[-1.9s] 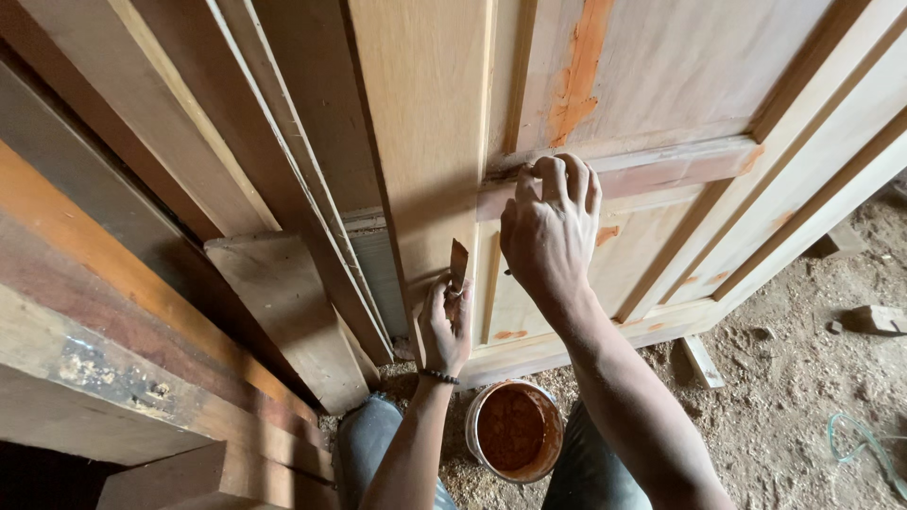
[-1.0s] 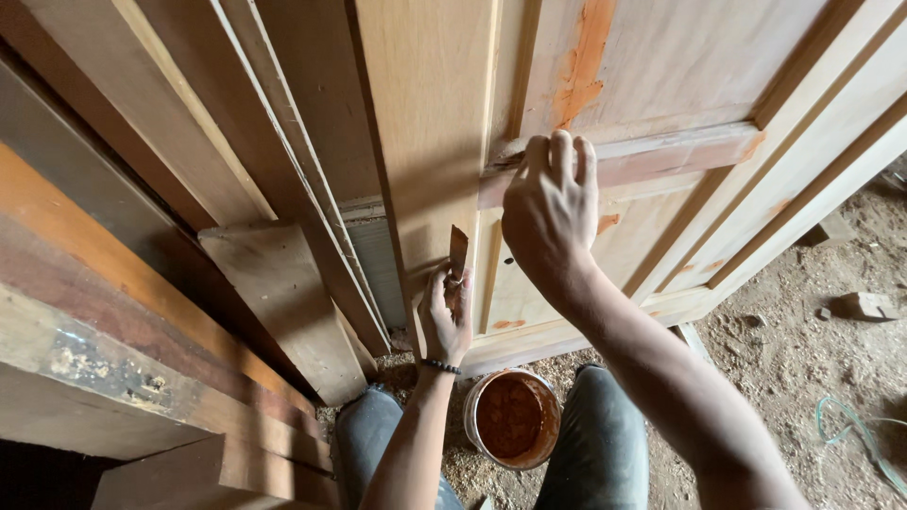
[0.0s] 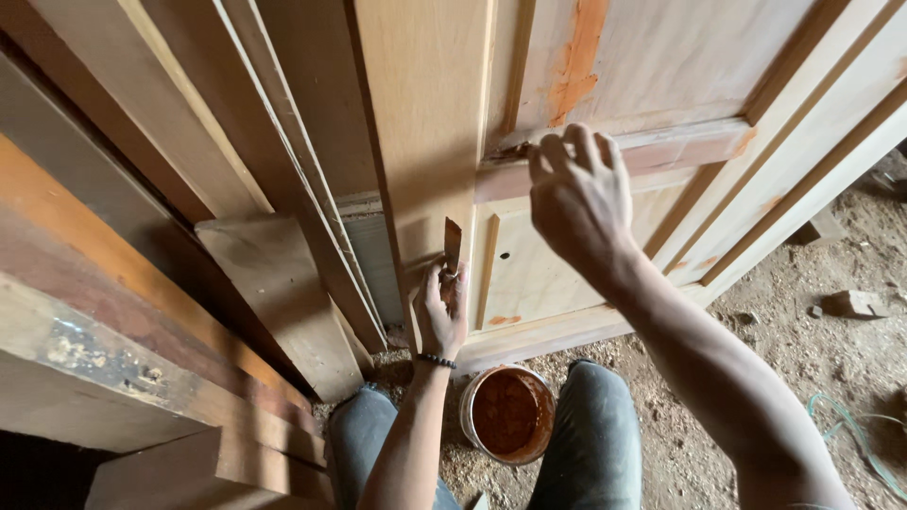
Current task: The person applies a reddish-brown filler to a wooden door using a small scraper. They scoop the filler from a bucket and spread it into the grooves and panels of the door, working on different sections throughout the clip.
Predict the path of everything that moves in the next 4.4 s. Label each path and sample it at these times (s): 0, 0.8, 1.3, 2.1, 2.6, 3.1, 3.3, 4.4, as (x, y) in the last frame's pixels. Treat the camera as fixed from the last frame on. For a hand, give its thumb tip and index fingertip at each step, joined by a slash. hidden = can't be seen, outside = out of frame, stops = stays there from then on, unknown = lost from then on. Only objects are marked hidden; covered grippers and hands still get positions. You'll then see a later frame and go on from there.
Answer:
small scraper with green handle: (451, 262) (544, 286) (554, 414) (595, 371) (624, 123) (552, 103) (549, 98) (568, 99)
left hand: (465, 277)/(453, 265) (532, 330)/(546, 320) (465, 239)/(379, 215) (463, 241)/(376, 225) (461, 243)/(384, 228) (460, 241)/(386, 228) stops
right hand: (550, 182)/(535, 168) (540, 298)/(526, 307) (565, 423)/(540, 422) (597, 381)/(595, 384) (557, 155)/(607, 141) (548, 93)/(556, 112) (546, 92)/(549, 105) (543, 107)/(558, 131)

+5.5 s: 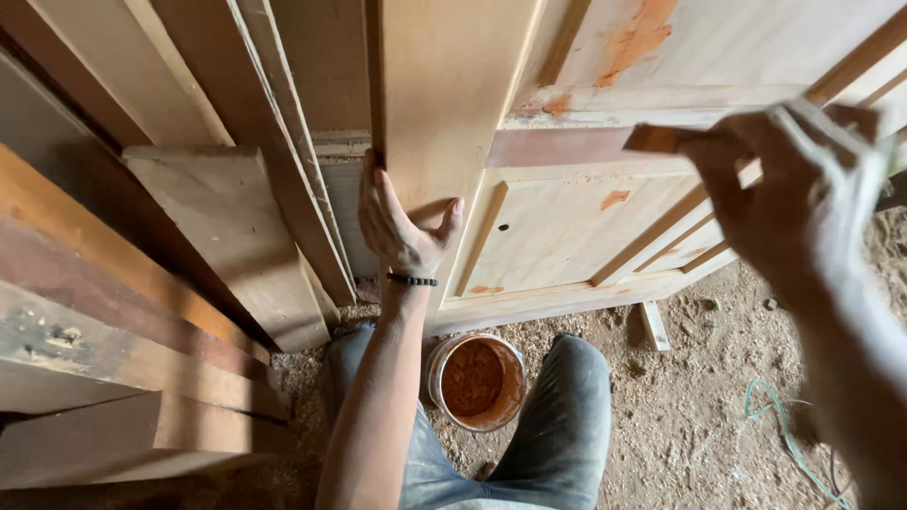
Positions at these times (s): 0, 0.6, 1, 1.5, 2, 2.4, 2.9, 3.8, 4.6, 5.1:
small scraper with green handle: (730, 139) (550, 330) (540, 347) (533, 322) (568, 372) (551, 379) (544, 346) (553, 314) (505, 390) (482, 389)
left hand: (459, 210)/(381, 181) (446, 221)/(361, 189) (452, 223)/(365, 189) (449, 220)/(365, 185) (465, 237)/(361, 192) (468, 233)/(359, 194) (469, 223)/(355, 173) (494, 215)/(421, 157) (397, 175)/(318, 162) (386, 177)/(304, 174)
right hand: (684, 136)/(718, 154) (570, 306)/(545, 302) (546, 326)/(534, 327) (547, 331)/(527, 309) (583, 354)/(561, 364) (563, 364)/(553, 371) (555, 333)/(562, 307) (550, 300)/(559, 283) (493, 384)/(502, 400) (464, 374)/(459, 386)

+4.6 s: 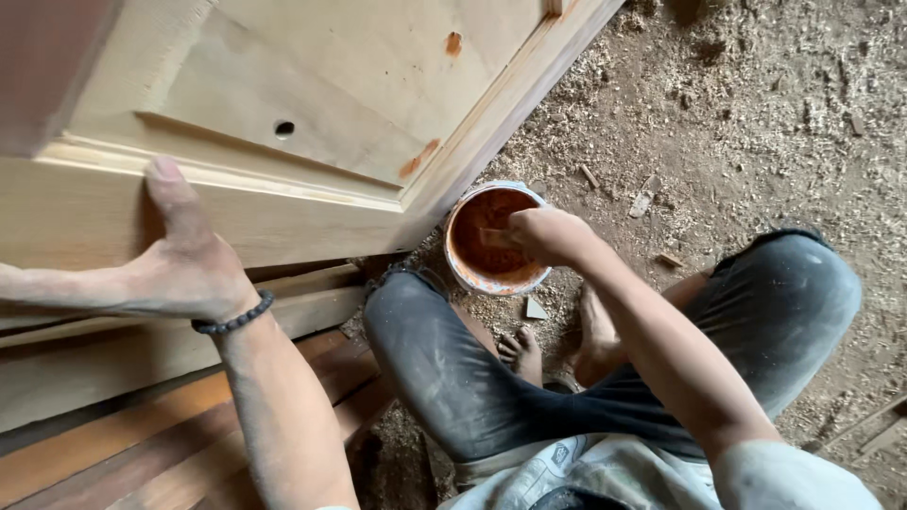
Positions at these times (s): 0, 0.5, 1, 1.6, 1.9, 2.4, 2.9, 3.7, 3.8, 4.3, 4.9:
small scraper with green handle: (516, 238) (509, 236) (503, 240) (464, 159) (409, 172) (393, 157) (444, 174) (486, 3) outside (535, 114) (422, 183)
left hand: (141, 174)/(0, 291) (151, 178)/(22, 304) (174, 191)/(3, 286) (131, 208)/(8, 266) (138, 214)/(20, 271) (155, 218)/(27, 276) (124, 209)/(4, 271) (154, 237)/(38, 291) (151, 245)/(37, 291) (157, 223)/(44, 286) (149, 231)/(40, 291)
right hand: (497, 245)/(522, 248) (481, 237)/(486, 250) (482, 253)/(505, 250) (452, 159)/(448, 113) (396, 169)/(393, 183) (389, 147)/(390, 107) (431, 176)/(436, 126) (438, 44)/(452, 31) (431, 31)/(453, 19) (520, 127)/(509, 116) (410, 167)/(404, 146)

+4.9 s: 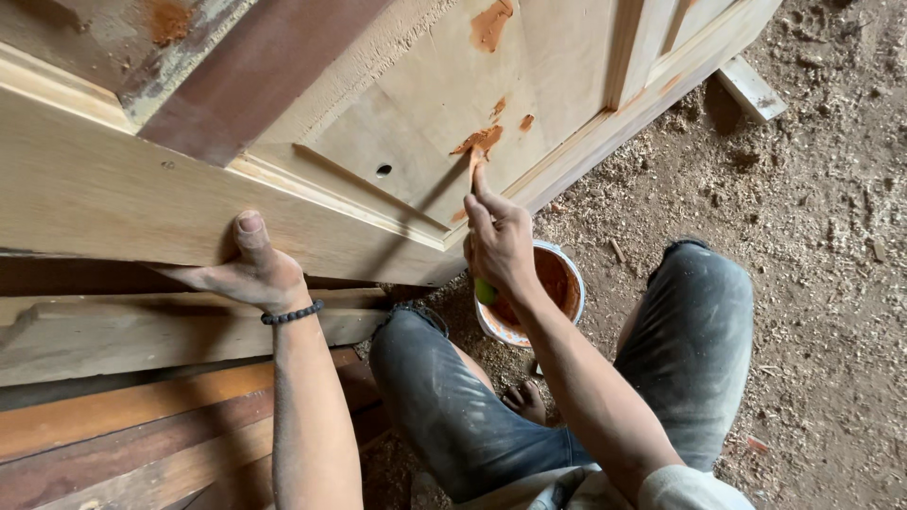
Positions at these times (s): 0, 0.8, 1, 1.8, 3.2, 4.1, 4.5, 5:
small scraper with green handle: (479, 220) (481, 231) (505, 207) (488, 228) (496, 189) (482, 169) (511, 198) (507, 163)
left hand: (247, 216)/(149, 248) (253, 202)/(151, 236) (250, 208)/(151, 240) (248, 210)/(151, 243) (265, 198)/(153, 232) (262, 197)/(160, 224) (262, 200)/(161, 222) (254, 208)/(154, 242)
right hand: (472, 204)/(469, 186) (471, 213)/(468, 190) (492, 201)/(493, 170) (477, 210)/(477, 192) (484, 185)/(487, 139) (460, 160)/(450, 128) (502, 180)/(495, 145) (509, 148)/(518, 110)

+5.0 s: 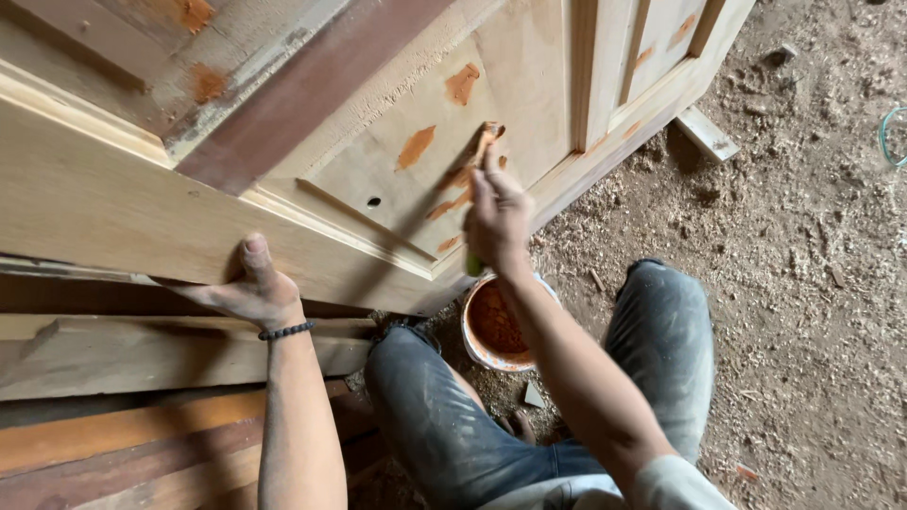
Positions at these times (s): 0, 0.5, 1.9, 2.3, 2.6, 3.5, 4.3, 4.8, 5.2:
small scraper with green handle: (479, 195) (522, 191) (545, 122) (566, 116) (573, 186) (464, 240) (463, 262) (450, 267) (457, 255)
left hand: (252, 236)/(159, 267) (250, 232)/(159, 263) (245, 239)/(165, 264) (247, 238)/(171, 261) (249, 236)/(180, 258) (241, 227)/(173, 240) (255, 228)/(164, 253) (251, 227)/(162, 253) (251, 226)/(166, 245)
right hand: (480, 183)/(487, 150) (518, 179)/(523, 141) (538, 110)/(528, 103) (555, 103)/(548, 88) (557, 179)/(554, 140) (464, 250)/(444, 239) (452, 266)/(444, 242) (439, 269)/(430, 241) (448, 261)/(439, 233)

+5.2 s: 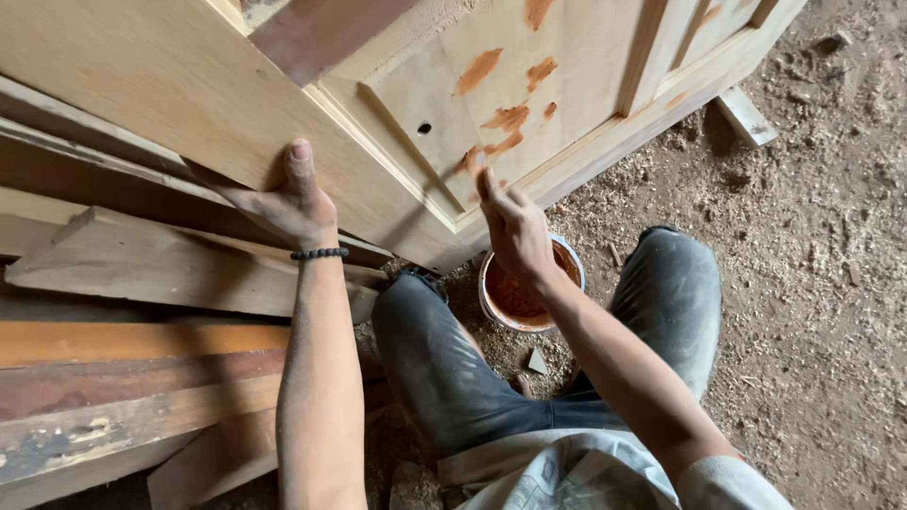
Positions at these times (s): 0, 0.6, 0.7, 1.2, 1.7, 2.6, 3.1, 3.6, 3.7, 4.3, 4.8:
small scraper with green handle: (495, 210) (547, 264) (562, 275) (587, 278) (581, 289) (608, 281) (633, 276) (625, 279) (659, 245) (619, 281) (584, 282)
left hand: (298, 144)/(205, 155) (288, 155)/(203, 165) (286, 161)/(200, 166) (267, 170)/(179, 184) (248, 172)/(181, 177) (492, 257)/(485, 251) (493, 258)/(488, 252) (489, 259)/(491, 255) (488, 258)/(491, 255) (489, 257)/(493, 255) (482, 261)/(491, 260)
right hand: (484, 215)/(479, 184) (540, 255)/(537, 228) (561, 263)/(551, 239) (593, 268)/(570, 245) (573, 286)/(557, 265) (611, 284)/(576, 290) (639, 292)/(614, 276) (626, 279)/(639, 291) (638, 261)/(653, 273) (603, 291)/(609, 299) (586, 293)/(586, 291)

